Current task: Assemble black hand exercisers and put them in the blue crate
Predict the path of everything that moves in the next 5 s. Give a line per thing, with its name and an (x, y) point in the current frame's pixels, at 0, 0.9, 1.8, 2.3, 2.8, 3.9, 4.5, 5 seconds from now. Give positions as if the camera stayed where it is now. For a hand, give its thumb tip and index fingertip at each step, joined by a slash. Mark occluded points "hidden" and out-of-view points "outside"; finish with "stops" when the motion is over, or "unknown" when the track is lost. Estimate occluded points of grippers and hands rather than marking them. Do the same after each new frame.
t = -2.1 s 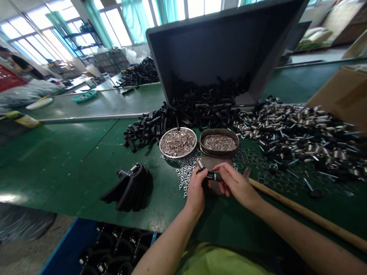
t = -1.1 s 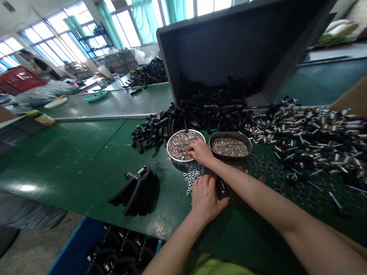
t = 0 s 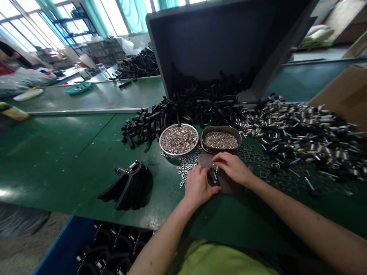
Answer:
black exerciser handle with spring: (213, 178) (213, 178) (212, 179) (214, 180) (219, 179) (218, 177) (214, 173) (232, 186)
wooden-handled hammer: (308, 207) (308, 207) (308, 207) (308, 207) hidden (270, 176) (299, 199) (306, 203)
left hand: (219, 189)/(210, 173) (219, 188)/(212, 169) (203, 165)/(209, 169) (205, 165)/(212, 169) (226, 188)/(219, 170) (225, 188)/(215, 174) (229, 179)/(213, 168) (181, 138)/(182, 132)
right hand: (216, 162)/(212, 162) (224, 146)/(222, 145) (220, 172)/(221, 172) (221, 169)/(222, 172) (224, 168)/(226, 169) (253, 174)/(241, 163) (260, 183)/(257, 173) (229, 170)/(225, 170)

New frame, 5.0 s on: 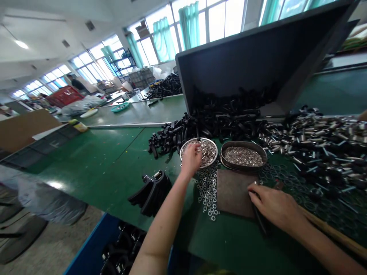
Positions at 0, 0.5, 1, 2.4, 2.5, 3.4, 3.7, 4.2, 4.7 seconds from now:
black exerciser handle with spring: (256, 210) (255, 208) (253, 212) (259, 222) (258, 223) (253, 230) (252, 230) (239, 210) (236, 208)
black hooked exerciser handle: hidden hidden (176, 145) (227, 198) (230, 200) (228, 210) (231, 209) (219, 207) (220, 203)
left hand: (201, 152)/(201, 147) (175, 132)/(172, 133) (180, 143)/(179, 142) (262, 226)/(241, 200) (263, 226)/(242, 200) (253, 233)/(233, 191) (253, 231)/(238, 190) (231, 190)/(224, 172) (199, 159)/(199, 160)
right hand: (252, 190)/(248, 190) (251, 190)/(250, 193) (251, 191)/(251, 193) (251, 204)/(247, 208) (251, 204)/(247, 208) (239, 204)/(241, 212) (241, 203)/(241, 208) (231, 182)/(237, 187) (204, 156)/(204, 158)

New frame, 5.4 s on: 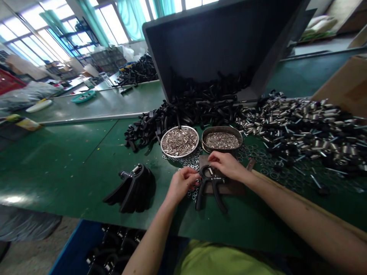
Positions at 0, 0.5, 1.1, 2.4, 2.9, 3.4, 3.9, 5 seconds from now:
black exerciser handle with spring: (217, 189) (216, 190) (216, 189) (214, 188) (210, 182) stops
black hooked exerciser handle: (202, 187) (201, 190) (205, 169) (203, 175) (226, 185) stops
wooden-handled hammer: (297, 198) (297, 198) (297, 198) (286, 203) (277, 184) stops
left hand: (200, 175)/(198, 174) (206, 176)/(205, 179) (212, 178)/(210, 180) (204, 187)/(208, 176) (232, 197)/(225, 181) (215, 146)/(216, 144) (219, 145)/(219, 144) (209, 169)/(205, 169)
right hand: (212, 163)/(208, 163) (212, 161)/(206, 161) (231, 171)/(230, 167) (256, 190)/(244, 178) (238, 146)/(238, 148) (226, 142)/(224, 144) (231, 142)/(230, 142) (221, 164)/(220, 165)

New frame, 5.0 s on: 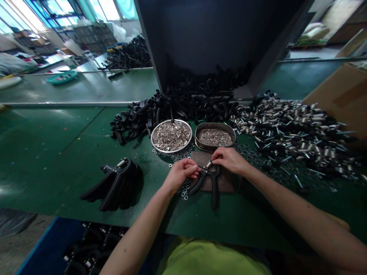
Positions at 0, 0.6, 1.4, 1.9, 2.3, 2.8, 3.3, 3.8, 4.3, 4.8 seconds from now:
black exerciser handle with spring: (200, 180) (199, 182) (199, 185) (198, 187) (202, 178) (202, 174) (100, 176) hidden hidden hidden
black hooked exerciser handle: (215, 186) (215, 185) (216, 185) (217, 185) (216, 186) (214, 186) (112, 178) hidden hidden hidden
wooden-handled hammer: (324, 215) (299, 190) (271, 163) (251, 181) (264, 198) (254, 193) (262, 199) stops
stack of black hand exercisers: (116, 185) (116, 185) (116, 185) (116, 185) (116, 185) (116, 185) (116, 185) (112, 184) (102, 204) (114, 196)
left hand: (201, 166)/(196, 166) (211, 173)/(210, 173) (211, 174)/(208, 170) (211, 174)/(208, 170) (204, 184)/(200, 181) (201, 182)/(198, 179) (100, 176)/(98, 177) (95, 169)/(110, 183) unknown
right hand: (213, 162)/(212, 162) (215, 162)/(211, 160) (258, 166)/(248, 152) (238, 171)/(231, 165) (254, 187)/(242, 175) (241, 187)/(234, 175) (208, 187)/(206, 176) (105, 170)/(115, 167) (98, 228)/(104, 179) (107, 220)/(113, 180)

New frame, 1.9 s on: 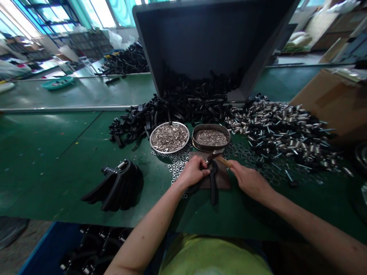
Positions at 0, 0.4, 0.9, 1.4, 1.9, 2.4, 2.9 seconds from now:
black exerciser handle with spring: (196, 184) (200, 176) (200, 172) (102, 176) hidden hidden hidden
black hooked exerciser handle: (214, 182) (213, 183) (211, 182) (113, 177) hidden hidden hidden
wooden-handled hammer: (244, 174) (254, 186) (247, 185) (254, 190) stops
stack of black hand exercisers: (116, 185) (116, 185) (116, 185) (116, 185) (112, 185) (104, 203) (115, 196)
left hand: (208, 172)/(205, 167) (202, 181)/(198, 178) (199, 179)/(196, 176) (103, 176)/(100, 177) (97, 169)/(111, 183) unknown
right hand: (233, 168)/(226, 162) (246, 179)/(236, 170) (236, 182)/(229, 172) (205, 183)/(204, 173) (107, 170)/(116, 167) (102, 224)/(107, 177) (110, 217)/(115, 179)

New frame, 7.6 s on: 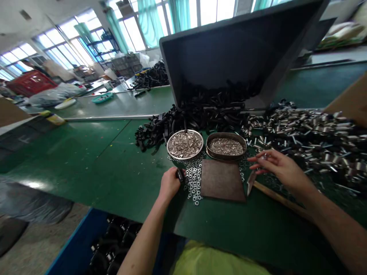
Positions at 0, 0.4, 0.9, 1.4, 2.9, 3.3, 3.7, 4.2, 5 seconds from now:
black exerciser handle with socket: (180, 176) (189, 170) (188, 172) (201, 187) (221, 199) (217, 190) (223, 190) (217, 191) (209, 192)
small steel spring: (265, 157) (236, 181) (234, 184) (224, 189) (226, 183) (217, 172) (225, 175) (218, 175) (203, 172)
left hand: (183, 172)/(185, 172) (186, 171)/(191, 172) (199, 171)/(198, 167) (220, 190)/(217, 185) (234, 198)/(227, 200) (221, 175)/(226, 187) (230, 180)/(231, 191) (222, 180)/(224, 191) (205, 172)/(211, 181)
right hand: (257, 157)/(257, 157) (231, 181)/(228, 177) (229, 185)/(229, 182) (221, 189)/(222, 187) (239, 171)/(237, 171) (236, 170)/(235, 173) (229, 181)/(229, 182) (256, 142)/(254, 142) (249, 138)/(249, 134)

